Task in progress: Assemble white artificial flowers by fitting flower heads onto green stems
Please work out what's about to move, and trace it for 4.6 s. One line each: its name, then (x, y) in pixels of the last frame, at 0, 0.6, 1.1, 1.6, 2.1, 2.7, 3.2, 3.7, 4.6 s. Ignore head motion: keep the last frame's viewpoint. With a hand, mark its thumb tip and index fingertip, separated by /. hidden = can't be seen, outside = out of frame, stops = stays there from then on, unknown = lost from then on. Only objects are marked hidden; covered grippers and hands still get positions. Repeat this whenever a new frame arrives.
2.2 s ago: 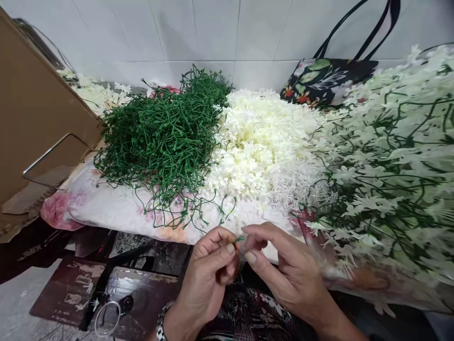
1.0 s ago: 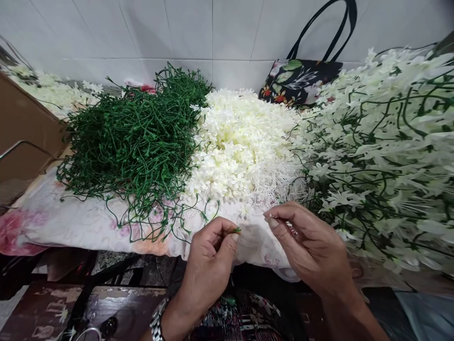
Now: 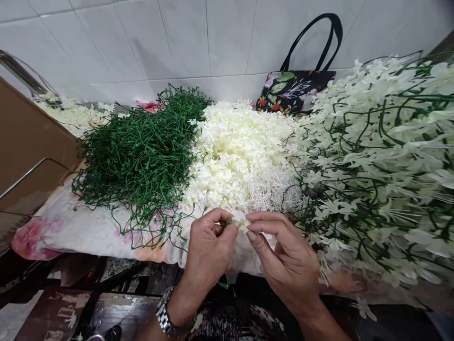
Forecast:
green forked stem: (227, 223) (215, 239) (211, 244) (210, 255) (213, 255) (219, 272) (234, 267) (232, 261) (233, 259)
white flower head: (240, 223) (230, 238) (226, 243) (229, 246) (232, 258) (238, 259) (241, 269) (237, 262) (237, 257)
thin white stamen piece: (248, 228) (237, 235) (230, 240) hidden hidden hidden hidden hidden (246, 250)
left hand: (239, 222)/(235, 233) (229, 235)/(228, 242) (222, 241)/(226, 247) (226, 249)/(232, 260) (234, 255)/(233, 258) (227, 256)/(240, 261) (234, 263)/(242, 283) (231, 257)/(237, 269) (230, 253)/(239, 267)
right hand: (255, 231)/(249, 233) (241, 240)/(234, 240) (235, 244)/(230, 245) (236, 248)/(230, 250) (239, 258)/(234, 264) (242, 255)/(240, 259) (243, 259)/(245, 270) (241, 257)/(241, 265) (240, 251)/(239, 257)

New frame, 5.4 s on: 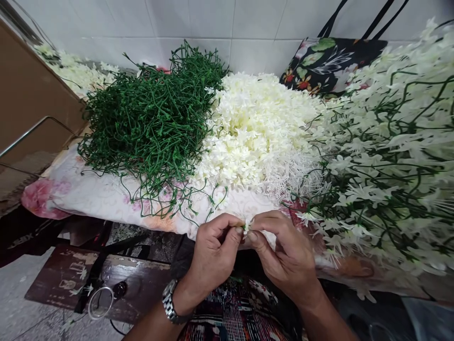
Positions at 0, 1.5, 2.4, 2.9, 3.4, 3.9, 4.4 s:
green forked stem: (242, 228) (243, 226) (240, 229) (214, 253) (221, 245) (221, 242) (220, 222)
white flower head: (247, 227) (246, 223) (244, 227) (214, 206) (192, 227) (209, 245) (214, 235)
thin white stamen piece: hidden hidden (253, 227) (215, 205) (192, 226) (210, 245) (215, 235)
left hand: (242, 228)/(244, 236) (238, 222)/(245, 234) (233, 228)/(248, 233) (217, 210)/(212, 213) (212, 229)/(204, 226) (228, 241)/(238, 248) (213, 231)/(226, 224)
right hand: (252, 231)/(251, 232) (253, 224)/(247, 228) (251, 225)/(247, 232) (255, 228)/(251, 216) (249, 247)/(237, 250) (237, 250)/(218, 241) (241, 207)/(240, 216)

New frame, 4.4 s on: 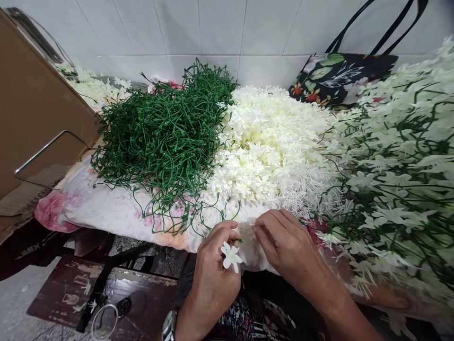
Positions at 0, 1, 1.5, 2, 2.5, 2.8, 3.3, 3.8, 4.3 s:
green forked stem: (231, 212) (260, 221) (259, 224) (244, 216) stops
white flower head: (231, 256) (232, 251) (250, 245) (248, 242) (246, 247) (249, 253) (240, 246) (236, 242) (234, 234)
white flower head: hidden hidden hidden hidden (268, 226) (266, 237) (260, 240) (261, 239) (257, 229)
thin white stamen piece: (233, 256) (234, 252) (260, 243) (257, 239) (255, 243) (258, 252) (243, 246) (237, 242) (236, 234)
thin white stamen piece: hidden hidden hidden hidden (274, 234) (275, 247) (271, 252) (266, 245) (278, 231)
left hand: (230, 251)/(244, 245) (230, 248)/(245, 242) (237, 239)/(255, 235) (241, 233)/(253, 235) (231, 227)/(241, 206) (259, 234)/(270, 242) (252, 235)/(255, 244) (261, 236)/(258, 245) (251, 225)/(249, 232)
right hand: (259, 225)/(257, 235) (276, 219)/(272, 231) (276, 228)/(272, 238) (275, 234)/(268, 244) (285, 232)/(279, 241) (285, 245)/(280, 253) (285, 253)/(275, 256) (273, 248)/(265, 252) (284, 231)/(280, 239)

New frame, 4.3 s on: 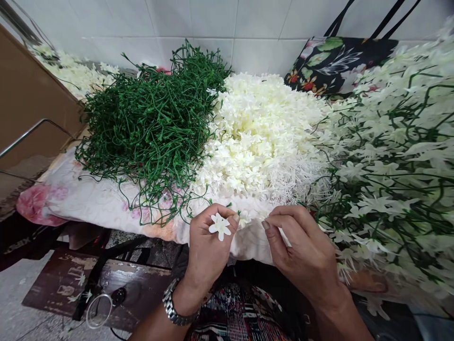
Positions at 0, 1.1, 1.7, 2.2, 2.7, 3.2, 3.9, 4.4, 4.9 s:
green forked stem: hidden hidden hidden (230, 245) (231, 247) (235, 241) (239, 233) (249, 244) (254, 249)
white flower head: (220, 225) (233, 253) (223, 244) (232, 263) (231, 263) (215, 244) (228, 252) (228, 261) (242, 276)
white flower head: (243, 220) (247, 231) (247, 235) (249, 238) (251, 238) (247, 240) (259, 246) (261, 251) (261, 251)
thin white stamen piece: (221, 225) (237, 253) (224, 244) (239, 265) (237, 266) (215, 244) (229, 252) (231, 261) (252, 280)
thin white stamen piece: (263, 222) hidden hidden hidden hidden (255, 244) hidden hidden hidden
left hand: (237, 216)/(235, 223) (243, 230)/(251, 237) (245, 230)/(249, 237) (241, 239)/(252, 241) (247, 240)/(258, 242) (247, 238)/(245, 240) (255, 239)/(258, 230) (252, 245)/(267, 250) (244, 252)/(260, 262)
right hand: (269, 222)/(265, 230) (257, 227)/(250, 237) (258, 235)/(249, 244) (260, 238)/(252, 244) (255, 238)/(252, 245) (253, 243)/(247, 233) (266, 240)/(268, 251) (271, 245)/(272, 259) (269, 247)/(269, 258)

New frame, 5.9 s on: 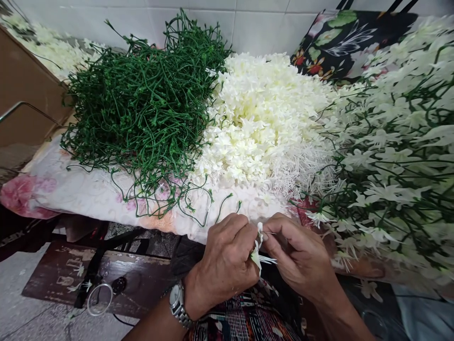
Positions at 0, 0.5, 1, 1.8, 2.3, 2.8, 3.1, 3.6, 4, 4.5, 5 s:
green forked stem: (254, 248) (254, 235) (252, 238) (246, 232) (252, 235) (251, 232) (249, 232) (250, 232) (271, 234) hidden hidden
green forked stem: (224, 204) (224, 204) (224, 204) (224, 204) (224, 204) (224, 204) (224, 204) (224, 204) (224, 204) (224, 204) (244, 215)
white flower head: (257, 258) (246, 254) (247, 259) (231, 246) (233, 253) (239, 246) (242, 245) (230, 245) (244, 260) hidden hidden
white flower head: (260, 233) (264, 235) (260, 235) (259, 233) (261, 239) (257, 232) (254, 230) (257, 233) (287, 238) hidden hidden
thin white stamen piece: (267, 260) (256, 256) (256, 262) (233, 246) (235, 254) (246, 245) (250, 244) (232, 245) (245, 261) hidden hidden
left hand: (241, 244)/(255, 257) (250, 235)/(261, 244) (248, 239)/(258, 254) (253, 233)/(254, 247) (256, 237)/(260, 255) (248, 232)/(256, 245) (245, 234)/(251, 245) (259, 230)/(252, 247) (262, 240)/(276, 228) (224, 206)/(230, 206) (229, 203)/(239, 214)
right hand: (265, 231)/(263, 242) (269, 230)/(269, 240) (265, 232)/(263, 241) (279, 240)/(274, 227) (271, 238)/(265, 244) (265, 231)/(259, 235) (262, 229)/(255, 236) (271, 236)/(263, 237) (307, 238)/(300, 243) unknown

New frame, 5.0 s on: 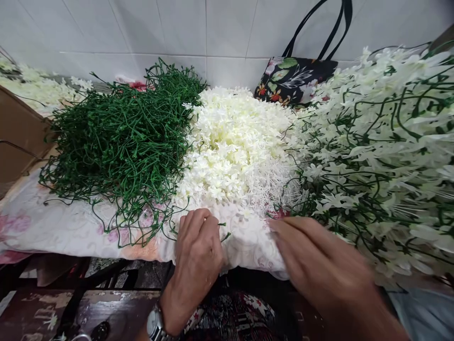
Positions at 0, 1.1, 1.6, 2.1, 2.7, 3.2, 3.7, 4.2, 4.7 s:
green forked stem: (224, 235) (200, 256) (195, 256) (194, 251) (210, 247) (212, 250) stops
white flower head: hidden (217, 240) (212, 240) (211, 239) (225, 236) (225, 237) (226, 243) stops
thin white stamen piece: hidden hidden hidden (236, 231) (242, 233) (233, 234) (232, 241) (232, 247) (232, 246)
left hand: (210, 224)/(220, 234) (207, 238)/(210, 237) (203, 238)/(206, 241) (203, 233)/(204, 243) (220, 233)/(218, 239) (227, 233)/(222, 242) (220, 240)/(223, 248) (222, 242)/(225, 242) (223, 244)/(223, 237)

